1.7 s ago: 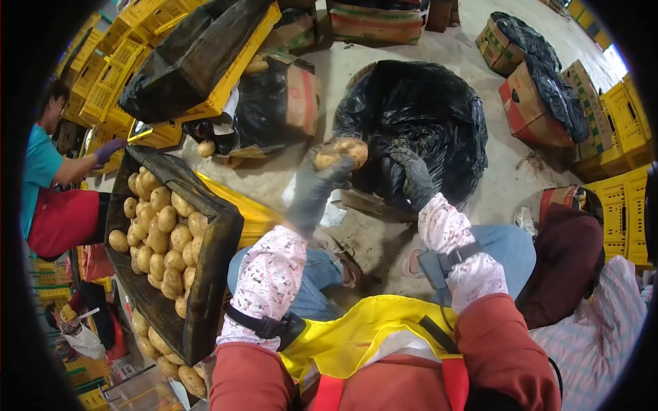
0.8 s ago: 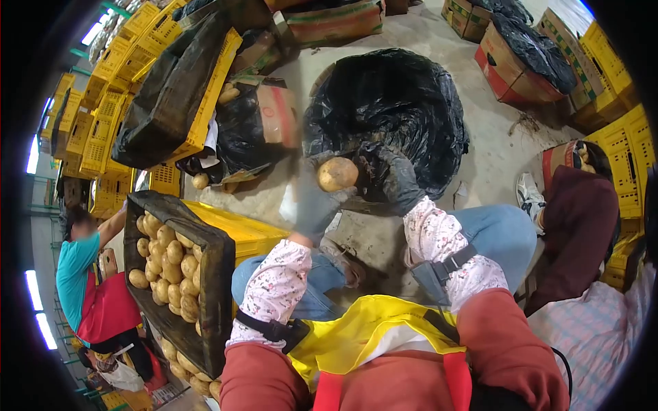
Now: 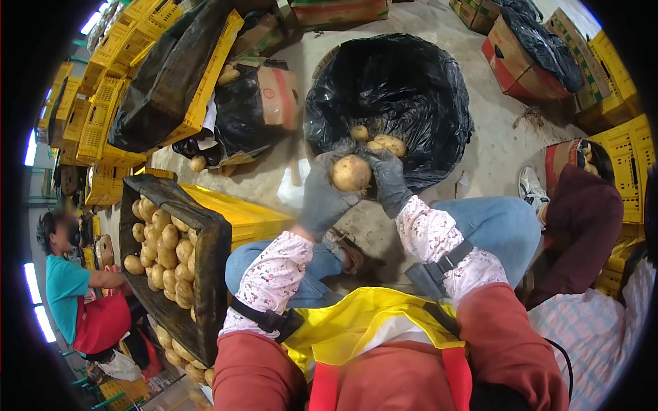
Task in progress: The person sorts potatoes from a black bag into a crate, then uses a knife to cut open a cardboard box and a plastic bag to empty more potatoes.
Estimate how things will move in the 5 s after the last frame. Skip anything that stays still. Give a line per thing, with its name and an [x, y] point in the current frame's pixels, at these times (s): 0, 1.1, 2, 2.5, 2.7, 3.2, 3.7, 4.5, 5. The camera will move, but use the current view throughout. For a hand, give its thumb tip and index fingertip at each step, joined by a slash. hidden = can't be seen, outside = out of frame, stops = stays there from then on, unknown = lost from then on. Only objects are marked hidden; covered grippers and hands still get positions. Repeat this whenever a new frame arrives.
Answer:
oval yellow-brown potato: [351, 173] [332, 167] [323, 168] [366, 160] [334, 151] [316, 144] [323, 154] [355, 173] [329, 158]
left hand: [366, 187]/[345, 149] [357, 178]/[338, 153] [334, 172]/[329, 161] [365, 172]/[352, 143] [318, 157]/[324, 147] [313, 150]/[308, 136] [308, 148]/[323, 140] [350, 170]/[358, 158] [309, 148]/[333, 143]
right hand: [362, 155]/[362, 150] [346, 165]/[342, 156] [340, 172]/[337, 160] [366, 150]/[364, 139] [360, 139]/[345, 149] [371, 165]/[381, 153] [374, 140]/[365, 136] [373, 146]/[368, 141] [366, 143]/[359, 131]

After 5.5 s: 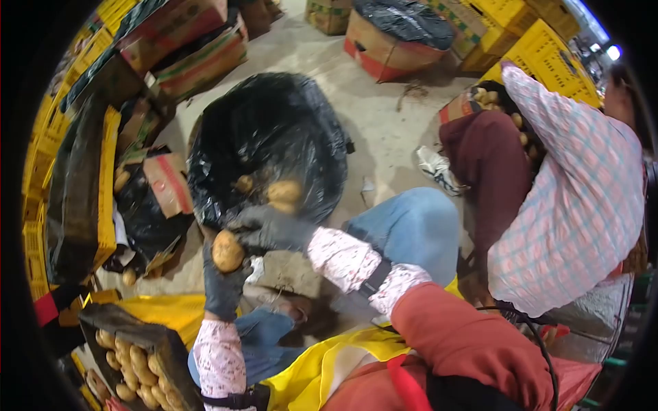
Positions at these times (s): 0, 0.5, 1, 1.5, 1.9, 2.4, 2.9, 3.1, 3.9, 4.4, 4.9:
oval yellow-brown potato: [227, 251] [226, 252] [220, 245] [218, 247] [217, 250] [224, 257] [133, 401] [138, 399] hidden hidden hidden
small round potato: [244, 184] [244, 184] [244, 184] [244, 184] [244, 184] [244, 184] [244, 184] [244, 184] [225, 185] [207, 186] [182, 255]
left hand: [234, 256]/[224, 239] [223, 254]/[221, 241] [198, 243]/[223, 231] [215, 244]/[217, 231] [204, 243]/[211, 233] [208, 246]/[216, 235] [127, 395]/[118, 367] [128, 348]/[127, 315] [172, 269]/[200, 260] [190, 281]/[204, 265] [185, 263]/[173, 246]
right hand: [241, 240]/[233, 224] [237, 243]/[223, 229] [253, 196]/[247, 196] [257, 194]/[242, 196] [252, 234]/[244, 237] [244, 230]/[240, 229] [236, 313]/[223, 308] [231, 320]/[218, 314] [246, 184]/[243, 178] [209, 183]/[205, 187] [193, 243]/[190, 246]

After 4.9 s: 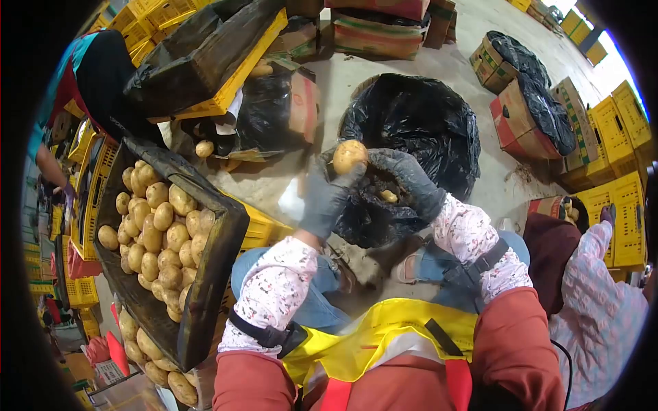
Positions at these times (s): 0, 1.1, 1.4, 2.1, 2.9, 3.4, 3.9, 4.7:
small round potato: [350, 157] [363, 172] [369, 189] [371, 184] [369, 179] [357, 192] [371, 175] [357, 170]
left hand: [361, 164]/[345, 145] [368, 178]/[364, 165] [375, 192]/[374, 182] [370, 182]/[370, 169] [378, 190]/[370, 170] [361, 199]/[355, 174] [375, 184]/[372, 171] [351, 176]/[354, 167]
right hand: [376, 157]/[363, 157] [397, 167]/[392, 159] [382, 174]/[381, 167] [388, 171]/[388, 164] [407, 164]/[402, 158] [382, 188]/[387, 179] [391, 179]/[392, 178] [398, 175]/[392, 168]

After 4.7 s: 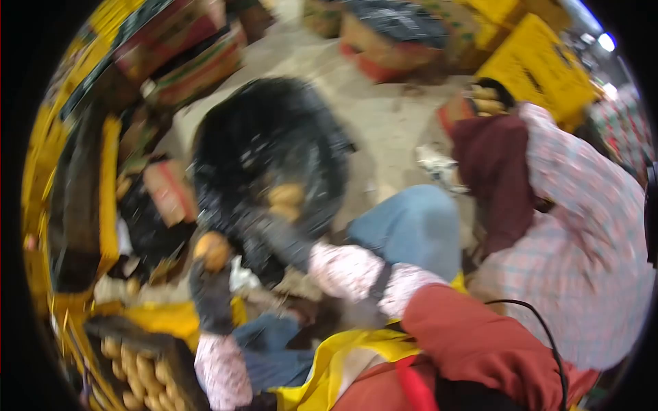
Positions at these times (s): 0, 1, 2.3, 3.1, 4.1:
small round potato: [212, 251] [220, 257] [177, 375] hidden hidden
left hand: [206, 266]/[207, 251] [235, 262]/[200, 233] [164, 387]/[163, 354] unknown
right hand: [250, 222]/[242, 220] [245, 212]/[239, 213] [255, 216]/[252, 209] [272, 247]/[269, 226] [278, 214]/[277, 204]

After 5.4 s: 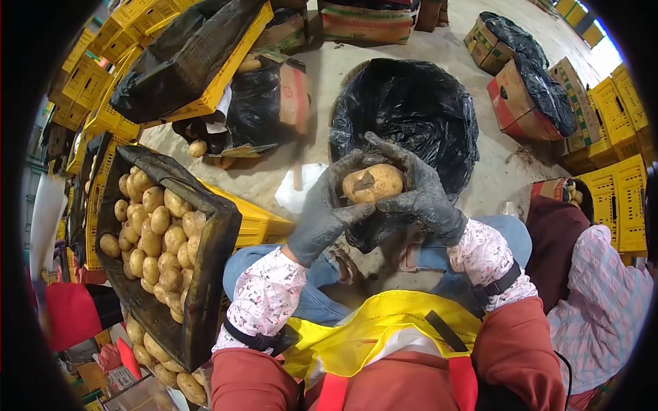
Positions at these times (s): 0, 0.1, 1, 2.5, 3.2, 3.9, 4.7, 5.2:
large mud-spotted potato: [372, 184] [373, 185] [377, 186] [127, 255] hidden hidden hidden hidden
long oblong potato: hidden hidden hidden [399, 170] [387, 168] [376, 149] [372, 174] [370, 177]
left hand: [375, 203]/[365, 160] [376, 205]/[367, 164] [333, 167]/[355, 169] [136, 242]/[141, 210] [357, 185]/[358, 180] [346, 166]/[340, 159] [353, 169]/[352, 158] [346, 166]/[353, 158]
right hand: [383, 203]/[375, 146] [383, 198]/[372, 146] [392, 192]/[387, 147] [417, 151]/[408, 148] [391, 175]/[393, 169] [380, 129]/[363, 144] [392, 167]/[372, 161] [406, 186]/[374, 164]

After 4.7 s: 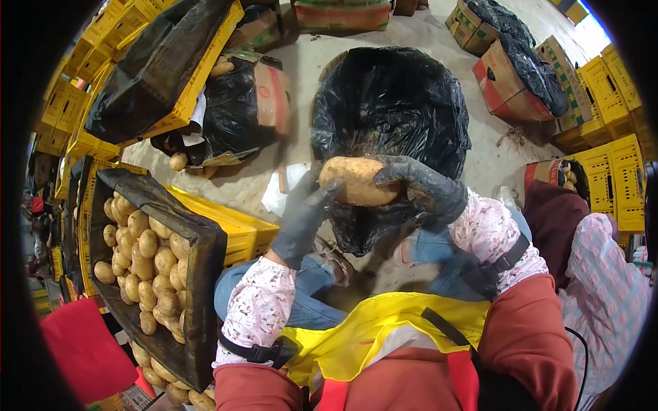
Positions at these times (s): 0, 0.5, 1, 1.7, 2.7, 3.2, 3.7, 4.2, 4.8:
long oblong potato: [359, 181] [357, 184] [356, 203] [195, 374] hidden hidden hidden hidden hidden
left hand: [337, 179]/[335, 164] [329, 176]/[336, 164] [349, 202]/[347, 181] [182, 403]/[182, 362] unknown
right hand: [380, 174]/[358, 167] [397, 196]/[360, 171] [390, 201]/[360, 182] [371, 213]/[363, 202] [366, 212]/[360, 194] [379, 181]/[376, 179] [367, 196]/[364, 190] [381, 235]/[391, 186] [400, 178]/[390, 178]

